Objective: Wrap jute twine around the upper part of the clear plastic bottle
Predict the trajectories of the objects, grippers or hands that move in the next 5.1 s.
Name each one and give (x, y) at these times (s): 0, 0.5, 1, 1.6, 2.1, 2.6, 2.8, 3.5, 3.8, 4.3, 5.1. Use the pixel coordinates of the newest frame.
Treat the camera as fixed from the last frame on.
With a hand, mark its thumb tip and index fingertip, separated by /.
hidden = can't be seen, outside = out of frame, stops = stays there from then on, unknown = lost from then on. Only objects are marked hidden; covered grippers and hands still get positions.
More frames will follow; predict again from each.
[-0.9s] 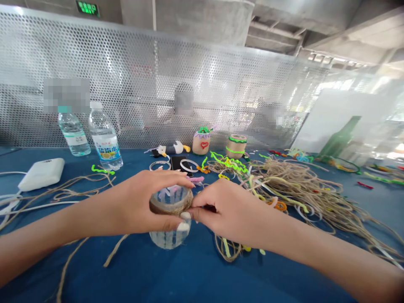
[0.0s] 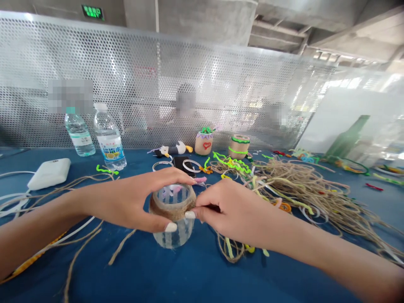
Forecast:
clear plastic cut bottle: (173, 217) (169, 215) (173, 215) (170, 221) (168, 223) (168, 224) (164, 223) (159, 223) (157, 220) (160, 213) (156, 211)
jute twine: (193, 209) (192, 207) (194, 204) (192, 206) (192, 212) (187, 220) (188, 215) (180, 207) (174, 203) (177, 199) (179, 193)
left hand: (173, 224)/(200, 184) (166, 218)/(190, 184) (185, 215)/(195, 184) (178, 228)/(196, 187) (159, 223)/(197, 184) (173, 227)/(198, 185) (160, 227)/(194, 186) (166, 225)/(186, 182) (169, 231)/(167, 164) (172, 222)/(172, 177) (155, 199)/(162, 175)
right hand: (201, 210)/(211, 227) (201, 209)/(211, 226) (204, 205)/(212, 220) (202, 207)/(215, 224) (201, 213)/(210, 231) (190, 221)/(200, 235) (190, 218)/(202, 233) (174, 216)/(191, 220) (161, 212)/(184, 215) (162, 206)/(187, 211) (175, 197)/(176, 206)

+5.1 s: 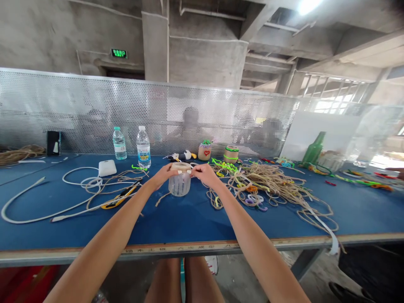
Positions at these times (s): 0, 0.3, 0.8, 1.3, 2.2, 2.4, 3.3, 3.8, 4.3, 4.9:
left hand: (181, 172)/(182, 165) (185, 175)/(181, 167) (181, 176)/(172, 176) (179, 174)/(176, 177) (184, 179)/(185, 178) (186, 180)/(185, 178) (191, 177)/(188, 176) (190, 178)/(188, 175) (189, 180)/(187, 177) (190, 180)/(182, 178)
right hand: (190, 173)/(190, 178) (189, 174)/(189, 180) (186, 175)/(191, 183) (189, 174)/(190, 181) (193, 180)/(198, 186) (195, 179)/(197, 185) (194, 177)/(197, 184) stops

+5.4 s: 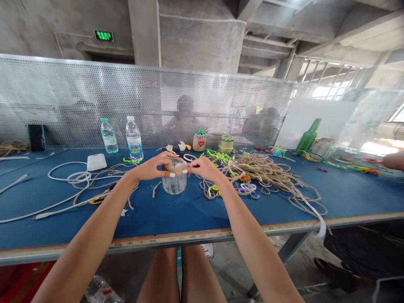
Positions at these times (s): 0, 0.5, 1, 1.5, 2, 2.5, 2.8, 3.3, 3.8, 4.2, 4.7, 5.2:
left hand: (173, 175)/(169, 174) (173, 169)/(172, 169) (184, 172)/(171, 169) (180, 171)/(175, 171) (184, 178)/(182, 166) (180, 173)/(178, 171) (178, 173)/(179, 171) (178, 168)/(176, 167) (182, 168)/(177, 167) (182, 169)/(175, 169) (182, 170)/(180, 167) (186, 171)/(183, 165)

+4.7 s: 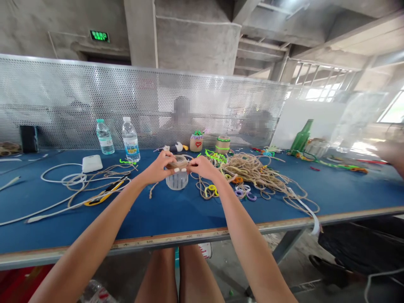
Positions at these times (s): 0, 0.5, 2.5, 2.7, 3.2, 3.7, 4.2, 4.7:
clear plastic cut bottle: (177, 174) (175, 176) (170, 177) (168, 177) (171, 180) stops
jute twine: (187, 167) (187, 166) (179, 167) (181, 167) (184, 175) (184, 171) stops
left hand: (178, 170)/(177, 167) (183, 171)/(180, 166) (173, 170)/(165, 172) (174, 170)/(167, 172) (176, 174)/(173, 175) (170, 175)/(171, 172) (183, 174)/(174, 173) (174, 176)/(170, 176)
right hand: (187, 169)/(189, 175) (187, 166)/(190, 173) (274, 124)/(279, 119) (264, 149)/(262, 144) (182, 182)/(185, 186) (182, 173)/(186, 181) (181, 172)/(188, 176) (182, 173)/(189, 176)

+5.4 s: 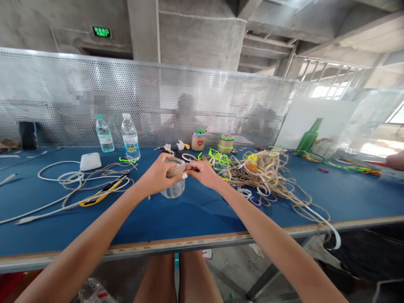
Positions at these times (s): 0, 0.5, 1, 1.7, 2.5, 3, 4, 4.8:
left hand: (184, 177)/(177, 173) (174, 177)/(169, 179) (175, 178)/(175, 173) (171, 175)/(172, 170) (173, 174)/(172, 172) (179, 172)/(179, 168) (177, 170)/(178, 169) (183, 172)/(175, 169)

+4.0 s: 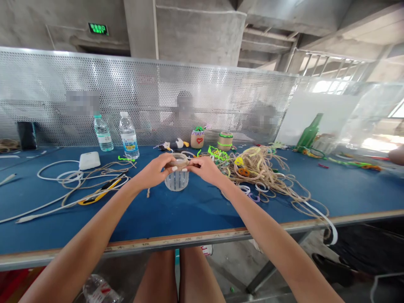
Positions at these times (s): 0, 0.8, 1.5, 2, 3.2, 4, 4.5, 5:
left hand: (175, 168)/(176, 167) (181, 169)/(173, 167) (179, 167)/(174, 163) (170, 172)/(164, 169) (178, 176)/(174, 172) (178, 175)/(174, 171) (173, 172)/(171, 172) (180, 171)/(177, 170)

